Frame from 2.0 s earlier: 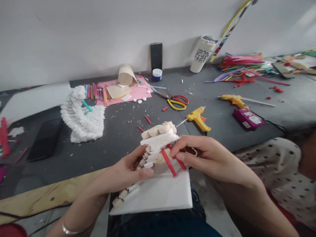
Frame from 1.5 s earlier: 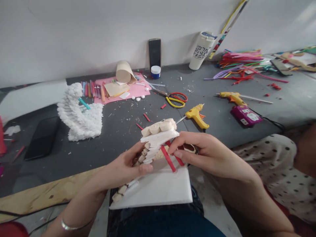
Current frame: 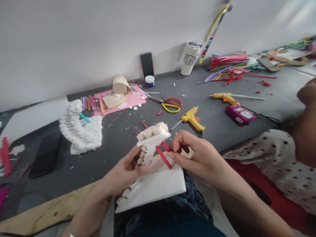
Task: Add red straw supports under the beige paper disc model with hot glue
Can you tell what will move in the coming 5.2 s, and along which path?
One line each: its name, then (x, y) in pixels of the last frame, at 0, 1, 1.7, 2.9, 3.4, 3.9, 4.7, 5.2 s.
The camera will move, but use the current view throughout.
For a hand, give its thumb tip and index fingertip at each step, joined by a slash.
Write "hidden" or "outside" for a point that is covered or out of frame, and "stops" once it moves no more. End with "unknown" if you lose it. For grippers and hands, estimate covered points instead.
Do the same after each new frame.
beige paper disc model on white base: (149, 167) (149, 166) (148, 164) (148, 164) (142, 153) (140, 146) (137, 135) (135, 137)
short red straw piece: (168, 151) (170, 149) (168, 146) (169, 145) (161, 136) (152, 132) (163, 139) (152, 157)
left hand: (153, 164)/(152, 145) (153, 163)/(151, 144) (151, 162)/(150, 143) (152, 160)/(150, 144) (144, 153)/(138, 137) unknown
right hand: (170, 154)/(176, 153) (171, 150)/(174, 149) (171, 148)/(171, 147) (172, 148)/(172, 146) (161, 138)/(164, 136) (152, 132)/(156, 131) (164, 142)/(171, 138) (155, 160)/(161, 153)

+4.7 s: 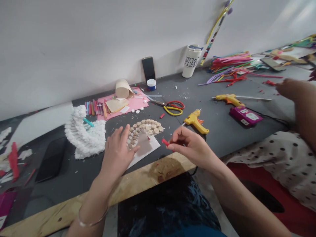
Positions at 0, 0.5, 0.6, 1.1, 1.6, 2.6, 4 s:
short red straw piece: (166, 143) (155, 162) (153, 162) (136, 161) (146, 154) (161, 156) (162, 155)
scissors with red and yellow handles: (168, 106) (168, 106) (168, 106) (167, 108) (204, 125) (191, 172) (190, 172)
left hand: (137, 144)/(129, 126) (151, 161)/(154, 161) (146, 160)/(148, 161) (133, 163)/(133, 164) (143, 158)/(140, 161) (160, 159)/(155, 160) (161, 159)/(156, 160)
right hand: (167, 146)/(175, 142) (159, 165)/(165, 158) (161, 137)/(164, 134) (171, 112)/(169, 107) (193, 131)/(190, 124) (175, 187)/(181, 168) (175, 187)/(182, 168)

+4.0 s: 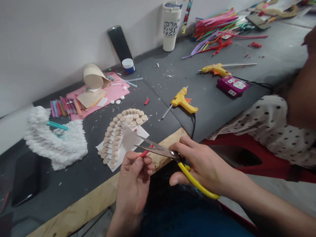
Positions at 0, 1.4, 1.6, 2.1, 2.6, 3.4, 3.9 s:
scissors with red and yellow handles: (180, 161) (180, 161) (180, 161) (180, 161) (180, 162) (180, 162) (188, 136)
right hand: (166, 183)/(172, 157) (165, 185)/(172, 157) (165, 185)/(173, 157) (164, 183)/(173, 158) (164, 183)/(173, 159) (165, 185)/(174, 161) (172, 143)/(182, 134)

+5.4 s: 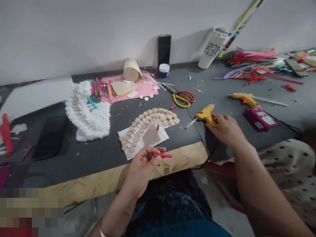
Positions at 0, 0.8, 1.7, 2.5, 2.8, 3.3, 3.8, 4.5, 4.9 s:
short red straw piece: (162, 155) (155, 157) (154, 155) (151, 151) stops
yellow hot glue gun: (207, 115) (217, 151) (196, 172) (210, 177) (219, 188) (203, 192) (201, 191) (203, 191) (213, 145)
left hand: (165, 156)/(159, 154) (158, 156)/(159, 155) (155, 153)/(158, 151) (154, 152)/(153, 150) (150, 146)/(148, 147) (149, 143)/(152, 146) (148, 144)/(150, 147) (148, 144)/(150, 145) (150, 142)/(150, 148)
right hand: (208, 125)/(211, 117) (215, 158)/(205, 163) (192, 194)/(196, 189) (204, 203)/(199, 190) (214, 221)/(201, 195) (186, 217)/(194, 196) (184, 214)/(195, 195) (183, 210)/(196, 195) (195, 154)/(207, 153)

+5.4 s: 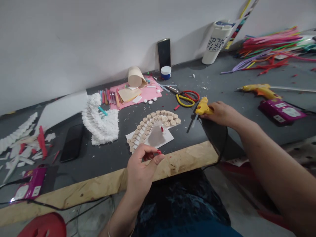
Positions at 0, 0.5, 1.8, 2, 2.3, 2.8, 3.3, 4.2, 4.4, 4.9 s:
beige paper disc model on white base: (151, 130) (151, 130) (150, 137) (150, 148) (154, 156) (158, 161) (157, 161) (158, 162) stops
short red straw piece: (156, 153) (170, 147) (197, 112) (182, 129) (180, 142) (179, 149) stops
left hand: (164, 153)/(159, 155) (177, 149)/(168, 151) (150, 133)/(146, 119) (149, 144)/(148, 129) (152, 151)/(155, 137) (157, 158)/(160, 140) (157, 157)/(161, 140) (156, 157)/(160, 141) (157, 157)/(159, 141) (158, 158)/(158, 137)
right hand: (201, 116)/(209, 113) (175, 153)/(175, 152) (196, 116)/(197, 116) (183, 129)/(183, 130) (183, 140)/(180, 143) (181, 149)/(179, 151) (180, 151)/(178, 152) (179, 152)/(179, 153) (180, 152)/(181, 149) (178, 154)/(185, 148)

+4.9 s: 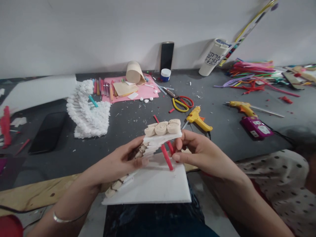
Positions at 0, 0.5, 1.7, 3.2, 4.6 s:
beige paper disc model on white base: (151, 163) (151, 159) (147, 140) (145, 134) (132, 131)
short red straw piece: (172, 151) (170, 148) (165, 137) (157, 129) (147, 123)
left hand: (150, 159)/(151, 137) (149, 155)/(148, 134) (145, 138)/(143, 116) (147, 123)/(151, 110) (134, 135)/(128, 116)
right hand: (171, 157)/(178, 151) (168, 151)/(167, 146) (162, 132)/(160, 126) (159, 134)/(158, 127) (185, 141)/(179, 136)

